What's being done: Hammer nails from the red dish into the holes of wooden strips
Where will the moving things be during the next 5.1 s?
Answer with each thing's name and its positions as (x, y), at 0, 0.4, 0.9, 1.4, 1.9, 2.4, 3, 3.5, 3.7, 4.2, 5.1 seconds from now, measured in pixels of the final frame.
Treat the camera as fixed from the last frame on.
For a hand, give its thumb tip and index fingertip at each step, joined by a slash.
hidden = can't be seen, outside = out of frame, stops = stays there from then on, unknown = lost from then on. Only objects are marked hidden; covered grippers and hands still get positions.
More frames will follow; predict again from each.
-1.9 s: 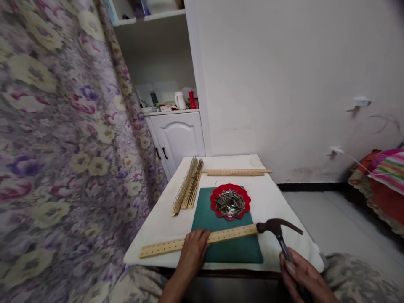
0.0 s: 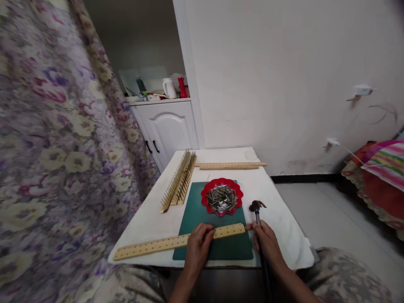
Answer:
claw hammer: (259, 226) (266, 242) (265, 244) (263, 243) (253, 231) (254, 228) (260, 243) (260, 243) (260, 243) (260, 244) (265, 244)
left hand: (214, 230)/(215, 233) (239, 221)/(239, 222) (239, 220)/(242, 222) (239, 221)/(242, 222) (239, 222)/(242, 225) (239, 222)/(242, 225) (228, 216)/(231, 217) (227, 201)/(229, 203) (227, 200)/(228, 201) (223, 203)/(227, 205) (254, 257)/(251, 256)
right hand: (254, 222)/(250, 229) (263, 242)/(259, 248) (263, 244)/(259, 249) (261, 242)/(257, 247) (254, 232)/(251, 238) (252, 230)/(253, 243) (259, 244)/(257, 253) (258, 244)/(258, 258) (258, 244)/(258, 259) (257, 244)/(258, 256) (258, 248)/(257, 247)

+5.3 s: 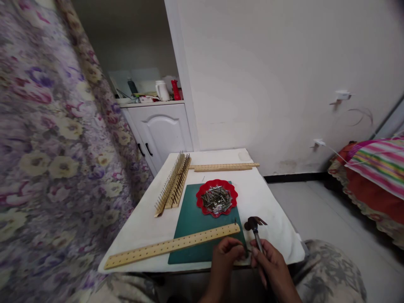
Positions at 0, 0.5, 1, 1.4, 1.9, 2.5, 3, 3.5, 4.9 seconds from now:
claw hammer: (259, 242) (261, 241) (260, 240) (253, 236) (248, 235) (256, 236) (254, 240) (254, 243) (249, 243)
metal nail: (246, 251) (236, 227) (237, 227) (238, 226) (237, 225) stops
left hand: (243, 245)/(241, 247) (233, 226)/(236, 229) (235, 226)/(238, 230) (235, 226)/(237, 231) (233, 227)/(235, 233) (232, 229)/(234, 232) (211, 200)/(214, 201) (211, 199)/(214, 200) (226, 225)/(229, 227)
right hand: (253, 244)/(252, 246) (254, 245)/(254, 246) (256, 243)/(254, 246) (251, 238)/(247, 243) (247, 238)/(247, 251) (255, 239)/(252, 244) (254, 245)/(249, 252) (254, 248)/(249, 257) (247, 245)/(246, 254)

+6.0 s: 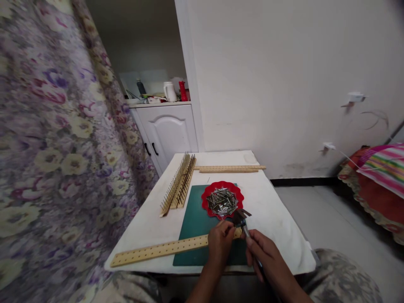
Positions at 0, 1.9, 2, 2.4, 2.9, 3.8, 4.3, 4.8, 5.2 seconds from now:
claw hammer: (247, 235) hidden hidden (267, 246) (264, 248) (251, 234) (251, 234) (258, 242) (260, 244)
left hand: (233, 228)/(235, 233) (222, 203)/(223, 203) (222, 204)/(223, 203) (220, 204)/(223, 203) (236, 227)/(236, 228) (236, 227)/(238, 229) (235, 228)/(238, 230) (233, 228)/(236, 230) (213, 210)/(216, 210)

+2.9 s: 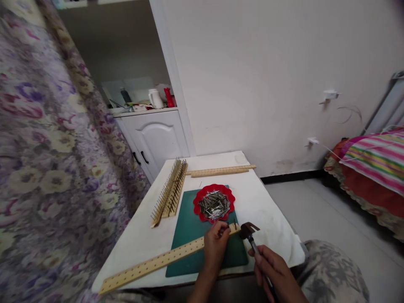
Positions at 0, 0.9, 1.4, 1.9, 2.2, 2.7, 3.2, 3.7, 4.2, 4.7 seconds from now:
claw hammer: (254, 248) (241, 235) (241, 235) (248, 242) (251, 245) (245, 220) (237, 220) (244, 221) (241, 228) (242, 220)
left hand: (228, 230)/(229, 231) (229, 230)/(230, 232) (228, 231)/(231, 233) (225, 231)/(229, 233) (205, 216)/(208, 215) (208, 207)/(210, 208) (217, 209)/(215, 208) (205, 212)/(208, 208) (217, 233)/(215, 229) (212, 208)/(215, 206)
right hand: (254, 251)/(251, 258) (239, 237)/(240, 246) (239, 238)/(239, 247) (248, 245)/(246, 251) (250, 250)/(249, 255) (244, 221)/(240, 225) (235, 216)/(232, 222) (243, 219)/(238, 223) (239, 226)/(235, 230) (241, 220)/(238, 224)

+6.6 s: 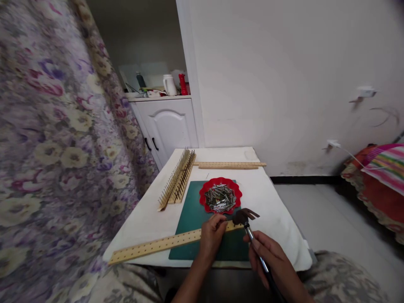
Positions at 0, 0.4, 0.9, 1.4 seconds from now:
claw hammer: (251, 237) (251, 241) (239, 232) (239, 233)
right hand: (251, 238)/(247, 243) (250, 242)/(247, 248) (237, 232)/(234, 238) (237, 234)/(234, 239)

